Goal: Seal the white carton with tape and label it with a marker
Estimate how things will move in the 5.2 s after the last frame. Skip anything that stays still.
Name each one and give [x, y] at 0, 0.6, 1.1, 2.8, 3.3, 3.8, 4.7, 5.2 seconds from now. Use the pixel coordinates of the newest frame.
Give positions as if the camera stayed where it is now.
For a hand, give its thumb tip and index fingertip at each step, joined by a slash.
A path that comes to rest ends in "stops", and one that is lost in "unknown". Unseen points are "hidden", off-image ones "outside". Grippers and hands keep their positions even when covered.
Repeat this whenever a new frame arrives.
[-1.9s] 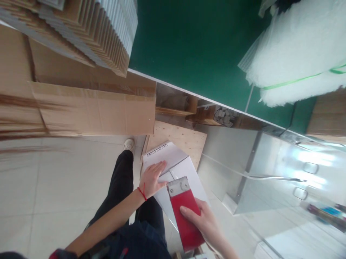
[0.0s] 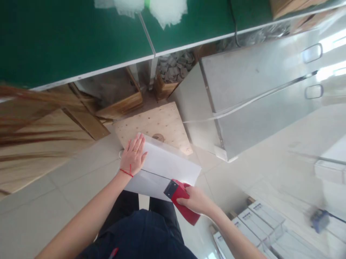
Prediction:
red tape dispenser: [182, 201] [195, 200] [204, 197] [197, 197] [198, 196] [208, 211] [212, 204] [219, 204]
left hand: [146, 152]/[145, 138] [167, 162]/[167, 150] [173, 170]/[174, 157] unknown
right hand: [180, 200]/[184, 201] [194, 199]/[198, 200] [200, 195]/[204, 197] [193, 189]/[201, 202] [205, 188]/[206, 200] [218, 219]/[215, 208] [209, 205]/[211, 205] [217, 206]/[219, 203]

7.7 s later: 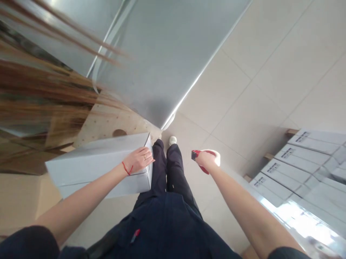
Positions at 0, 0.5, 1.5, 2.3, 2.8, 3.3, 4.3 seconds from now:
red tape dispenser: [205, 160] [183, 173] [101, 225] [44, 184] [47, 161] [57, 161] [60, 165]
left hand: [154, 164]/[151, 165] [164, 177]/[159, 175] [88, 233]/[105, 212] [73, 235]/[87, 227] [91, 235]/[104, 228] [104, 192]/[113, 192] [105, 190]/[109, 179]
right hand: [193, 159]/[197, 160] [178, 167]/[181, 173] [106, 231]/[103, 229] [56, 187]/[49, 181] [61, 167]/[55, 160] [68, 167]/[70, 158] [70, 171]/[74, 158]

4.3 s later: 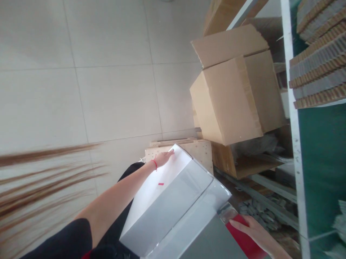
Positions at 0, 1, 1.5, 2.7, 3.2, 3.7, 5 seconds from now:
red tape dispenser: [242, 232] [250, 232] [227, 205] [216, 186] [213, 191] [228, 215] hidden
left hand: [174, 151]/[177, 154] [210, 217]/[223, 199] [217, 216]/[229, 205] [229, 215]/[221, 202] unknown
right hand: [229, 219]/[230, 226] [242, 225]/[246, 232] [221, 199]/[224, 199] [213, 181]/[212, 180] [210, 184]/[209, 186] [232, 209]/[225, 212] unknown

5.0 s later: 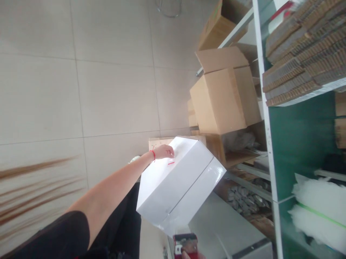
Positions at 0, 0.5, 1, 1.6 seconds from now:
small tape scrap with red strip: [171, 162] [116, 184] [112, 201] [108, 218]
left hand: [172, 157]/[173, 156] [125, 178]/[115, 177] [106, 220]/[106, 203] [110, 223]/[109, 219]

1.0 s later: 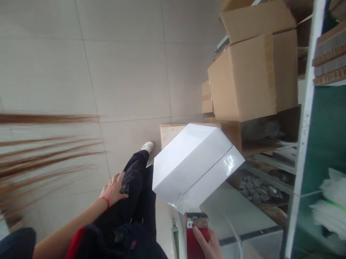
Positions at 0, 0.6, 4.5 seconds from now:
red tape dispenser: [197, 235] [203, 235] [229, 202]
small tape scrap with red strip: [130, 180] [127, 194] hidden
left hand: [126, 195]/[124, 181] [129, 197]/[128, 194] [177, 143]/[177, 142]
right hand: [194, 224]/[193, 228] [197, 225]/[198, 227] [225, 197]/[223, 202]

